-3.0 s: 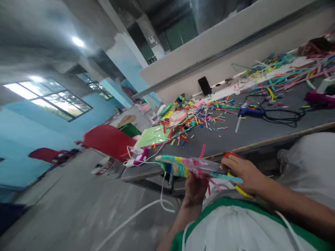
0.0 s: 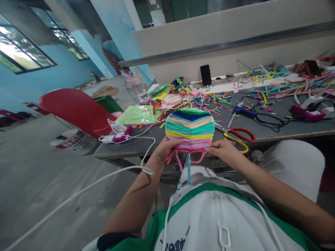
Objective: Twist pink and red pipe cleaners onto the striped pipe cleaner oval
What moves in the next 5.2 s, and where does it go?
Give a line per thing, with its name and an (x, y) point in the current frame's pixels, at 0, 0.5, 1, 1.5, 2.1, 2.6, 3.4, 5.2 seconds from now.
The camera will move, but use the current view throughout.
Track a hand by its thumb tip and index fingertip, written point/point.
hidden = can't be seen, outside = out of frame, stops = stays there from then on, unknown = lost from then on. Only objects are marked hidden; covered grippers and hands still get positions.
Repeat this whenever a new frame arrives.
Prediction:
striped pipe cleaner oval: (189, 130) (191, 131) (200, 134) (205, 136) (205, 135) (203, 135) stops
left hand: (184, 141)/(185, 133) (184, 142)/(186, 133) (191, 142)/(195, 134) (176, 137)/(177, 133) (202, 160)/(202, 155) (202, 157)/(203, 159) (146, 126)/(149, 124) (169, 100)/(171, 98)
right hand: (204, 150)/(205, 154) (203, 153)/(205, 157) (205, 157)/(203, 152) (203, 153)/(205, 153) (203, 152)/(206, 154) (203, 152)/(205, 154) (211, 147)/(209, 151) (205, 162)/(202, 160)

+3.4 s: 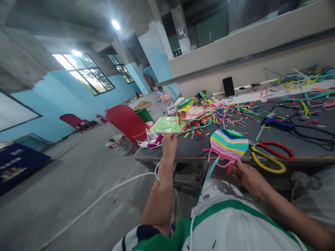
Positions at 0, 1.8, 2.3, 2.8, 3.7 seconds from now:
lime green pipe cleaner: hidden hidden hidden (177, 92) (231, 161)
left hand: (175, 135)/(177, 134) (194, 112)/(196, 111) (212, 120)/(214, 121) (172, 87)/(173, 83) (218, 179)/(227, 189)
right hand: (237, 160)/(234, 165) (230, 176)/(226, 174) (232, 177)/(229, 175) (231, 180)/(226, 179) (237, 173)/(225, 170)

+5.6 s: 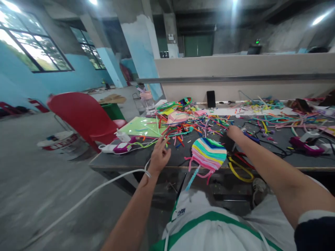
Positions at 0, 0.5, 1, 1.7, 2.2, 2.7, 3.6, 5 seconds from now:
long pinkish-red pipe cleaner: hidden hidden (228, 117) (239, 139) (244, 170) (242, 169) (191, 182) (248, 197)
left hand: (169, 150)/(169, 138) (171, 153)/(176, 144) (170, 156)/(170, 147) (179, 157)/(179, 147) (171, 162)/(177, 153) (155, 162)/(163, 152) (213, 201)/(217, 172) (195, 187)/(197, 186)
right hand: (228, 132)/(228, 131) (226, 133)/(229, 132) (242, 131)/(244, 134) (249, 163)/(251, 165) (254, 197)/(252, 195) (253, 197)/(251, 197) (240, 215)/(242, 221) (280, 192)/(278, 190)

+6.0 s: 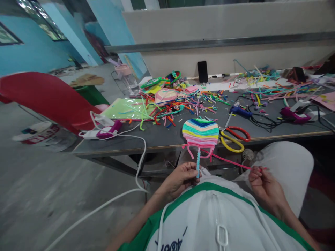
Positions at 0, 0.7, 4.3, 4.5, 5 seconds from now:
long pinkish-red pipe cleaner: (234, 163) (229, 165) (197, 147) (193, 147) (174, 146)
left hand: (199, 172)/(199, 169) (200, 172)/(200, 169) (181, 146)/(184, 146) (176, 145)/(177, 146) (156, 143)/(155, 145)
right hand: (260, 169)/(263, 170) (248, 174)/(255, 174) (209, 153)/(211, 159) (214, 156)/(216, 161) (203, 152)/(205, 153)

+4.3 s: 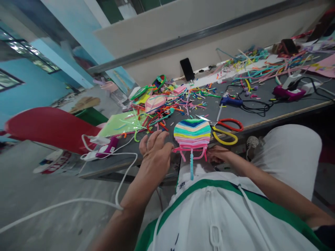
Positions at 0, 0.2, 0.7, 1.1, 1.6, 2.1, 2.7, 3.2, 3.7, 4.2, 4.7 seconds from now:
striped pipe cleaner oval: (192, 133) (192, 133) (191, 132) (191, 131) (190, 129) (189, 133) (191, 142) (191, 144) (192, 130) (190, 134) (190, 133)
long pinkish-red pipe cleaner: (189, 148) (183, 149) (164, 153) (163, 153) (166, 149) (161, 139) (160, 124) (160, 127) (161, 142) (163, 144) (168, 148)
left hand: (169, 151)/(173, 150) (163, 151)/(165, 152) (144, 154)/(144, 156) (143, 157)/(143, 160) (150, 150)/(149, 153) (146, 152)/(146, 147) (188, 162)/(185, 154) (180, 158)/(186, 154) (191, 157)/(190, 154) stops
right hand: (206, 150)/(208, 156) (208, 153)/(211, 157) (195, 151)/(198, 152) (195, 152)/(193, 152) (192, 150)/(187, 150) (178, 141)/(179, 142) (169, 135)/(171, 135) (169, 136)/(170, 136) (174, 144)/(173, 139) (194, 153)/(199, 156) (197, 144)/(198, 147)

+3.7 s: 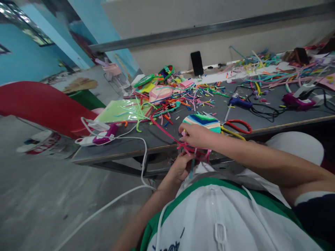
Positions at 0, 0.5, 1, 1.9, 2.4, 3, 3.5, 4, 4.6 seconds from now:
striped pipe cleaner oval: (202, 127) (200, 130) (199, 130) (197, 125) (193, 119) stops
long pinkish-red pipe cleaner: (169, 135) (170, 138) (175, 143) (188, 141) (184, 132) (189, 130) (195, 121) stops
left hand: (198, 155)/(196, 151) (199, 155)/(199, 150) (197, 155)/(197, 152) (205, 145)/(203, 143) (202, 136)/(201, 134) (180, 129)/(182, 128) (196, 115)/(198, 119) (197, 113)/(197, 113) (195, 112)/(195, 115)
right hand: (182, 139)/(180, 133) (202, 151)/(205, 153) (205, 141)/(206, 144) (210, 135)/(207, 126) (202, 122)/(202, 122) (202, 117)/(200, 123) (201, 114)/(199, 116) (200, 114)/(199, 118) (193, 108)/(194, 112)

